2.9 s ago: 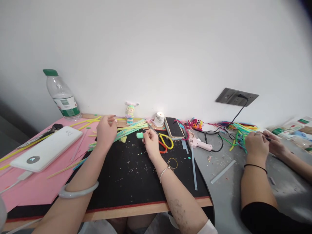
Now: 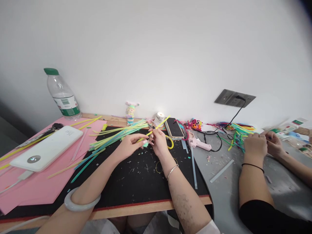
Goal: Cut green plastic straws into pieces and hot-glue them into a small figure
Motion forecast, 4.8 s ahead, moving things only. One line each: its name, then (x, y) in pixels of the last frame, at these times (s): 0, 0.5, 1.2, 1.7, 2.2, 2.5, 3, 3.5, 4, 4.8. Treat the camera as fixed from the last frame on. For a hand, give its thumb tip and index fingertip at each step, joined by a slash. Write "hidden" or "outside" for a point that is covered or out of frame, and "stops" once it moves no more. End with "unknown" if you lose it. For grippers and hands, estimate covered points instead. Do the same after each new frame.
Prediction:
small mint-green craft piece: (145, 144) (131, 134) hidden hidden (134, 131) (138, 134) (136, 131) (138, 133) (137, 135) (139, 135)
long yellow pipe cleaner: (155, 129) (155, 130) (155, 149) (150, 151) (156, 136) (173, 139) (172, 140) (175, 142) (171, 141) (175, 147)
left hand: (146, 141)/(149, 137) (136, 132)/(136, 130) (132, 129)/(132, 127) (129, 128)/(129, 128) (133, 130)/(133, 129) (137, 132)/(138, 131) (136, 133)/(135, 129) (138, 133)/(140, 131) (141, 136)/(141, 132) (142, 138)/(142, 134)
right hand: (153, 127)/(152, 131) (170, 124)/(168, 129) (146, 135)/(147, 141) (141, 141)/(135, 144) (146, 133)/(141, 130) (147, 134)/(144, 131) (148, 131)/(149, 132) (147, 134)/(144, 131) (147, 132)/(146, 134) (144, 133)/(145, 136)

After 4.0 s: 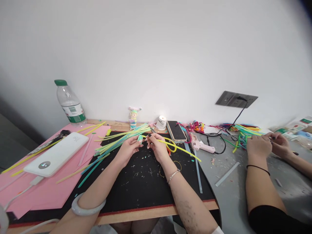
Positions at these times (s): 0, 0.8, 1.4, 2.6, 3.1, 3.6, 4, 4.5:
long yellow pipe cleaner: (173, 144) (178, 151) (177, 151) (177, 152) (178, 152) (175, 151) (167, 145) (170, 143)

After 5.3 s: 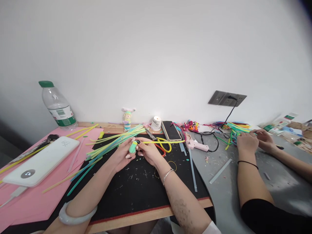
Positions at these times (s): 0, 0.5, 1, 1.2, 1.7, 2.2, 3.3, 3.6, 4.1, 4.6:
small mint-green craft piece: (133, 148) (133, 146) (135, 145) (132, 144) (110, 138) (110, 138) (130, 137) (130, 137) (128, 137) (124, 139)
long yellow pipe cleaner: (161, 142) (164, 142) (164, 141) (160, 135) (128, 116) (129, 117) (156, 132) (158, 133) (155, 132) (151, 131)
pastel pipe-cleaner doll: (127, 119) (127, 119) (127, 119) (127, 119) (127, 116) (143, 118) (185, 117) (197, 117) hidden hidden
left hand: (136, 140)/(136, 141) (134, 138)/(136, 141) (136, 138)/(136, 141) (135, 138)/(134, 142) (109, 133)/(109, 137) (109, 133)/(109, 138) (133, 137)/(133, 134) (132, 138)/(131, 133) (132, 138)/(129, 134) (125, 136)/(125, 136)
right hand: (138, 142)/(134, 140) (138, 141)/(135, 142) (137, 139)/(137, 143) (133, 137)/(135, 139) (125, 130)/(123, 125) (139, 127)/(138, 124) (137, 133)/(137, 132) (137, 132)/(139, 133) (141, 131)/(140, 133) (144, 129)/(142, 133)

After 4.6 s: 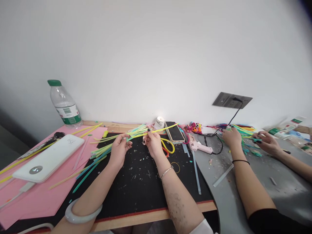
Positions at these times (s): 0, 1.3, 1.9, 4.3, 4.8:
small mint-green craft piece: (129, 138) (130, 138) (140, 133) hidden (140, 135)
left hand: (129, 136)/(129, 136) (131, 139)/(135, 137) (139, 132)/(141, 131) unknown
right hand: (149, 130)/(146, 133) (141, 134)/(139, 138) (142, 132)/(142, 136) unknown

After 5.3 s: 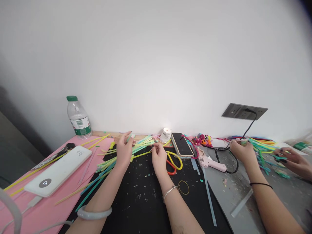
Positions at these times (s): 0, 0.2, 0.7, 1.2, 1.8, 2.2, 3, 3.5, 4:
small mint-green craft piece: (130, 137) (126, 134) (123, 138) (136, 148) (139, 149) (143, 153) (145, 160) stops
long yellow pipe cleaner: (153, 151) (154, 150) (157, 148) (154, 148) (150, 148) (150, 146) (158, 140) (156, 135) (155, 139)
left hand: (135, 135)/(132, 131) (130, 132)/(128, 128) (127, 138)/(124, 132) (134, 144)/(137, 142) (137, 148)/(138, 145) (141, 153)/(142, 149) (147, 160)/(148, 157) (147, 161)/(147, 160) (143, 158)/(143, 157)
right hand: (153, 147)/(151, 147) (153, 152)/(149, 147) (150, 149)/(143, 145) (148, 147)/(146, 152) (149, 147)/(148, 155) (149, 147)/(150, 151) (150, 146)/(149, 151) (154, 145)/(150, 150) (169, 139)/(171, 132)

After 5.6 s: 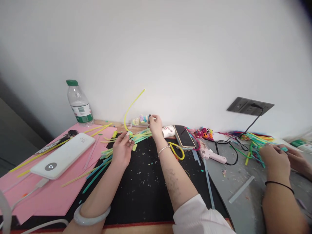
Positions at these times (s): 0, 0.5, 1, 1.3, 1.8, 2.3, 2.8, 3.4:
small mint-green craft piece: (130, 135) (130, 135) (130, 134) (136, 136) (151, 148) (148, 142) (152, 145) (152, 145)
long yellow pipe cleaner: (130, 107) (130, 106) (130, 106) (133, 106) (159, 119) (164, 137) stops
pastel pipe-cleaner doll: (139, 121) (129, 125) stops
pink hot glue gun: (211, 155) (211, 155) (211, 155) (211, 155) (211, 155) (211, 155) (207, 153) (204, 148)
left hand: (131, 134)/(127, 133) (131, 134)/(127, 133) (132, 134)/(128, 133) (137, 136)/(134, 135) (155, 151)/(154, 146) (149, 142)/(147, 139) (153, 146)/(152, 142) (152, 145)/(152, 142)
right hand: (150, 116)/(149, 115) (162, 131)/(157, 125) (165, 127)/(170, 121) (168, 127)/(172, 121) (154, 137)/(153, 142) (170, 140)/(166, 141) (211, 155)/(210, 148) (205, 156)/(208, 152)

